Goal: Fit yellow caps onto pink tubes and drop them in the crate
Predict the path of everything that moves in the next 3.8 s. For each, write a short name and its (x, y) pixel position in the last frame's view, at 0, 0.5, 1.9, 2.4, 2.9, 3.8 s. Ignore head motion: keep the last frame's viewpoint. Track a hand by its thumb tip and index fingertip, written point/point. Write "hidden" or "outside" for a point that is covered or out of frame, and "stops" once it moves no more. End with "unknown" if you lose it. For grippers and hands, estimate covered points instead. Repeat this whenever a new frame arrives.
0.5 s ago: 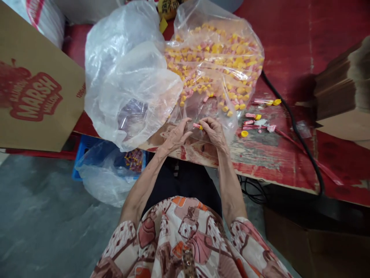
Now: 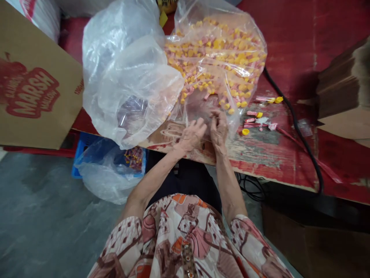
pink tube with yellow cap: (198, 128) (198, 132) hidden hidden (167, 125) (188, 135)
pink tube with yellow cap: hidden hidden (202, 118) (202, 117) (203, 116) (191, 124)
left hand: (200, 128)/(202, 130) (197, 123)/(196, 117) (146, 118)/(147, 113) (148, 121)/(151, 115) (164, 112)/(158, 105) (185, 126)/(187, 125)

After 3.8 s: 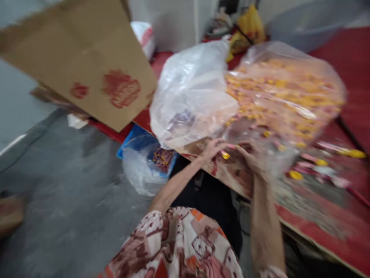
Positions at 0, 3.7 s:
left hand: (225, 145)/(227, 145) (233, 152)/(231, 150)
right hand: (235, 144)/(238, 148) (245, 131)/(240, 133)

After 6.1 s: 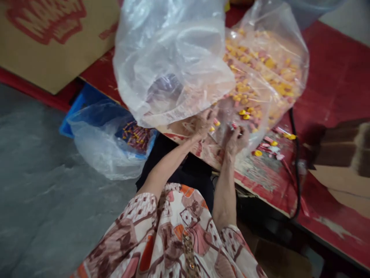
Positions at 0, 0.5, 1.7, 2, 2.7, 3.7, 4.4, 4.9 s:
pink tube with yellow cap: (216, 124) hidden (228, 121) hidden hidden (194, 127) (159, 131) hidden
pink tube with yellow cap: (236, 127) (234, 126) (236, 132) (228, 130) (227, 131) (224, 129) (232, 129) (233, 131)
left hand: (218, 105)/(212, 108) (227, 118)/(218, 124) (238, 110)/(230, 107) (218, 129)/(219, 122) (218, 127)/(222, 126) (192, 125)/(191, 125) (161, 125)/(163, 120) (231, 115)/(234, 111)
right hand: (240, 128)/(236, 127) (234, 125)/(230, 123) (242, 133)/(236, 129) (233, 130)/(228, 128) (229, 130)/(226, 130) (225, 128)/(222, 126) (233, 132)/(231, 127) (234, 131)/(231, 126)

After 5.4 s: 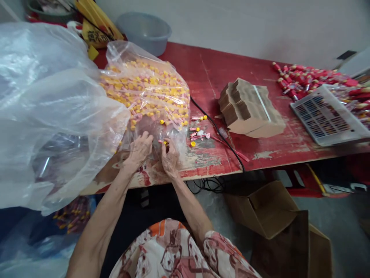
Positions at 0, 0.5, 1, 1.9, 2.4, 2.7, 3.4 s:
pink tube with yellow cap: (164, 142) (162, 144) (161, 147) (162, 147) (160, 146) (154, 149) (156, 149)
left hand: (149, 143)/(152, 144) (151, 140)/(149, 128) (154, 146)/(159, 138) (72, 184)/(64, 176) (85, 161)/(84, 156) (142, 147)/(147, 147) (155, 144)/(156, 144)
right hand: (163, 142)/(161, 140) (160, 143)/(157, 142) (159, 144)/(158, 144) (158, 146)/(160, 145) (159, 144)/(158, 146) (156, 147)/(157, 148) (171, 146)/(168, 141)

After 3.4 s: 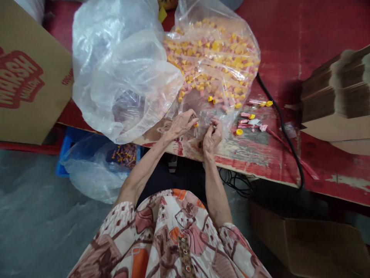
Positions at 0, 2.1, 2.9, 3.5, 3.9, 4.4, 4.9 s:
pink tube with yellow cap: hidden (210, 116) (197, 125) (200, 123) (199, 122) (197, 121) (192, 131)
left hand: (195, 119)/(196, 119) (182, 117)/(182, 115) (197, 114)/(190, 120) (202, 118)/(201, 116) (200, 122)/(207, 117) (203, 113)/(203, 110) (192, 123)/(195, 121)
right hand: (212, 126)/(209, 120) (206, 115)/(206, 111) (196, 118)/(195, 110) (225, 115)/(220, 112) (219, 115)/(214, 111) (212, 116)/(211, 109) (207, 119)/(202, 115)

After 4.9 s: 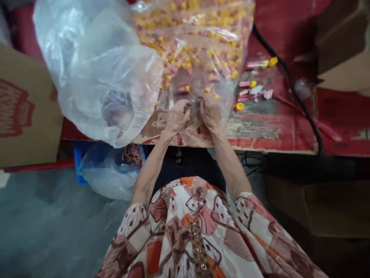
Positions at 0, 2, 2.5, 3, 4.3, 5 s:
pink tube with yellow cap: hidden hidden hidden hidden (162, 122) (142, 142)
right hand: (202, 101)/(195, 98) (208, 100)/(202, 100) unknown

